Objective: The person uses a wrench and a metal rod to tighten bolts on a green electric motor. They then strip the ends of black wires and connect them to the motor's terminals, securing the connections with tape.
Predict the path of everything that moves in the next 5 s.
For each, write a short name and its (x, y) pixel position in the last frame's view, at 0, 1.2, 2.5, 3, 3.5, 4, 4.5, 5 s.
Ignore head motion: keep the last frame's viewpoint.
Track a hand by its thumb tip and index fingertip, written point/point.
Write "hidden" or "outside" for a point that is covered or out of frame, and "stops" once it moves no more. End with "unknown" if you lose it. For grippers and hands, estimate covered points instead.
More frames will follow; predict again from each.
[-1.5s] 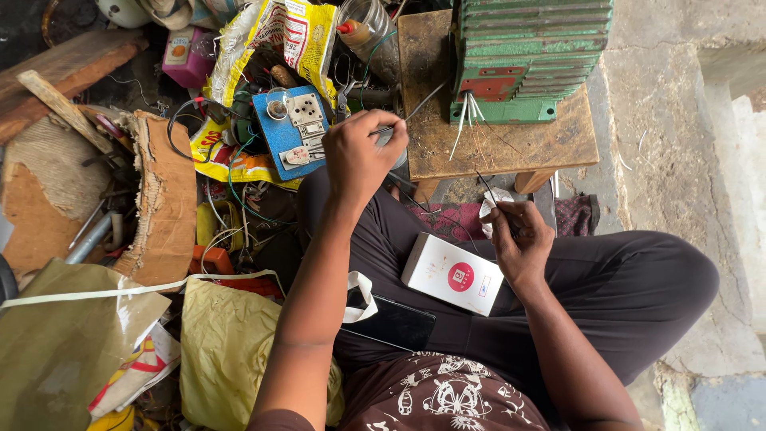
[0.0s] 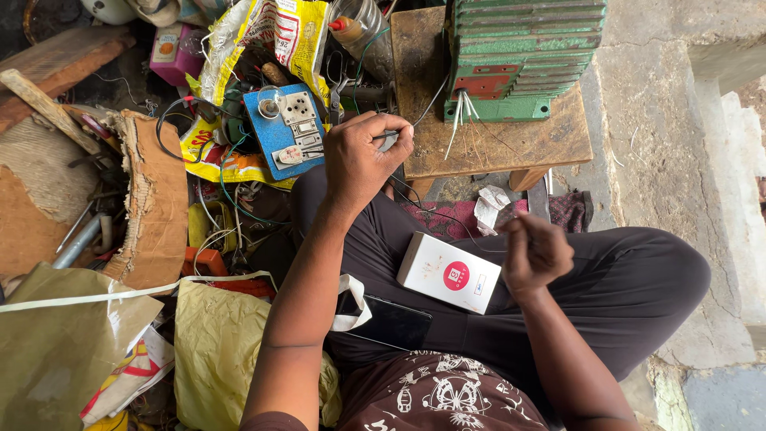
grey test probe wire: (410, 127) (444, 208) (415, 144) (424, 144) (420, 140) (416, 137) (419, 132) (418, 141)
black test probe wire: (515, 213) (528, 197) (524, 195) (525, 195) (525, 196) (522, 201) (515, 196) (490, 193)
left hand: (409, 129)/(405, 127) (447, 211)/(442, 207) (412, 148)/(408, 148) (422, 147)/(417, 146) (417, 145)/(412, 146) (413, 144)/(406, 149) (418, 137)/(411, 141) (419, 147)/(408, 153)
right hand: (515, 217)/(518, 212) (527, 205)/(530, 201) (524, 202)/(527, 201) (525, 204)/(528, 202) (526, 204)/(528, 202) (524, 209)/(528, 207) (513, 203)/(520, 200) (489, 203)/(495, 196)

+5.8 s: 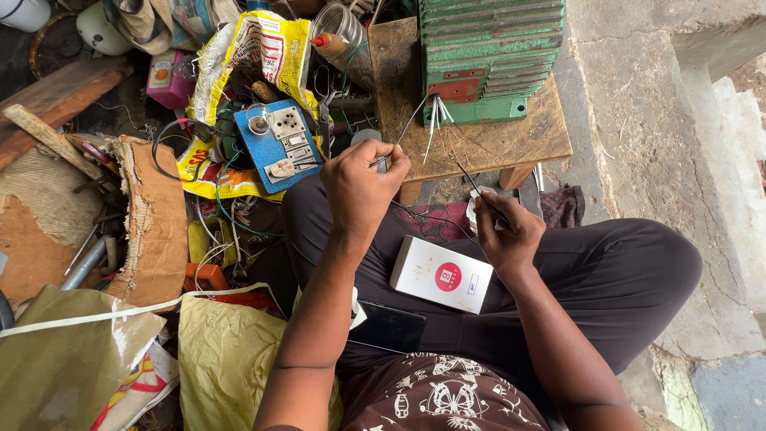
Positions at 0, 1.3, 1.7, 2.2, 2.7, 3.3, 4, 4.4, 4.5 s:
grey test probe wire: (396, 144) (404, 141) (398, 140) (398, 138) (399, 139) (427, 215) (381, 172) (307, 133) (302, 132)
black test probe wire: (478, 190) (511, 140) (512, 160) (500, 167) (499, 148) (475, 228) (365, 175) (294, 128) (285, 123)
left hand: (399, 149)/(388, 155) (405, 144)/(395, 149) (398, 144)/(388, 150) (397, 142)/(388, 147) (397, 143)/(389, 147) (427, 222)/(432, 220) (377, 194)/(387, 182) (302, 152)/(309, 138) (288, 145)/(290, 135)
right hand: (479, 200)/(484, 196) (514, 149)/(517, 141) (517, 168)/(521, 159) (504, 174)/(505, 167) (505, 156)/(507, 150) (481, 228)/(489, 229) (394, 209)/(395, 187) (318, 157)/(316, 147) (309, 147)/(307, 138)

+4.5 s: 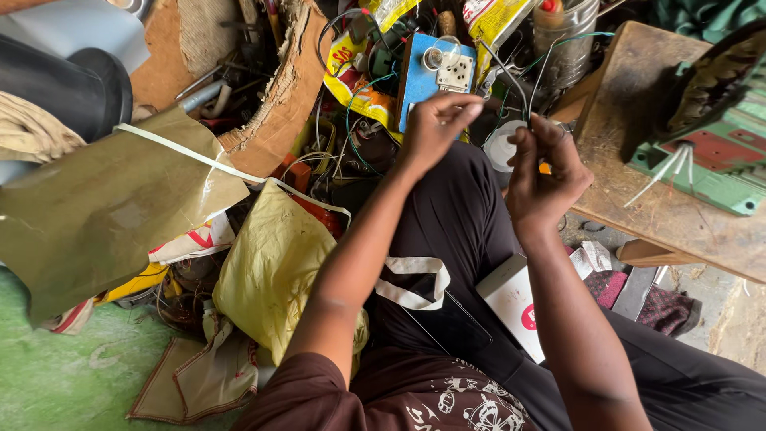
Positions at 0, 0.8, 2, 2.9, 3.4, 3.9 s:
grey test probe wire: (529, 110) (473, 77) hidden hidden hidden hidden
orange-handled blade: (545, 168) (545, 168) (545, 168) hidden hidden (556, 255)
bunch of white motor lead wires: (677, 163) (677, 163) (677, 163) (677, 163) (646, 157) (645, 155)
left hand: (479, 110)/(483, 100) (433, 117)/(434, 91) (376, 166)/(374, 157) (605, 160)/(619, 143) (630, 159)/(643, 147) (628, 163)/(659, 162)
right hand: (524, 129)/(528, 118) (478, 99)/(483, 89) (419, 157)/(422, 136) (564, 205)/(567, 191) (548, 167)/(551, 146) (583, 289)/(576, 264)

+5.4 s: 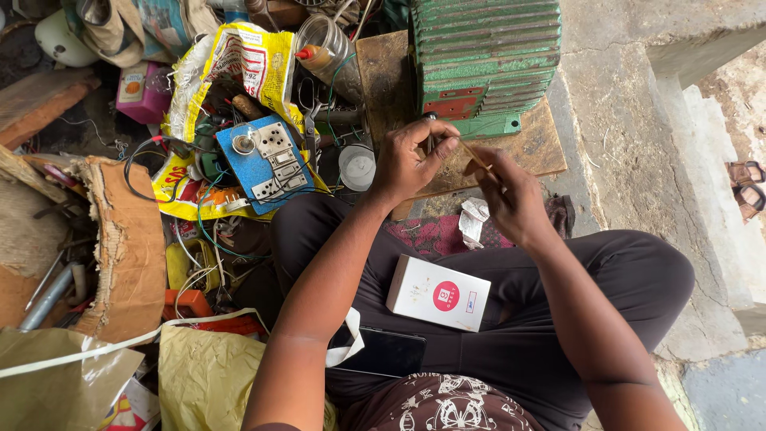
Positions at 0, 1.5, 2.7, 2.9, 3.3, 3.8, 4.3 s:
orange-handled blade: (480, 162) (466, 162) (516, 138) (497, 169) (516, 195) (510, 155) (518, 158)
left hand: (454, 141)/(453, 132) (451, 148)/(452, 138) (432, 147)/(446, 139) (432, 147)/(447, 140) (438, 145)/(450, 138) (445, 144)/(451, 136) (446, 146)/(452, 138)
right hand: (476, 176)/(470, 160) (460, 174)/(464, 145) (440, 155)/(470, 156) (450, 165)/(486, 176) (481, 217)/(493, 180) (481, 149)/(480, 143) (476, 159)/(488, 145)

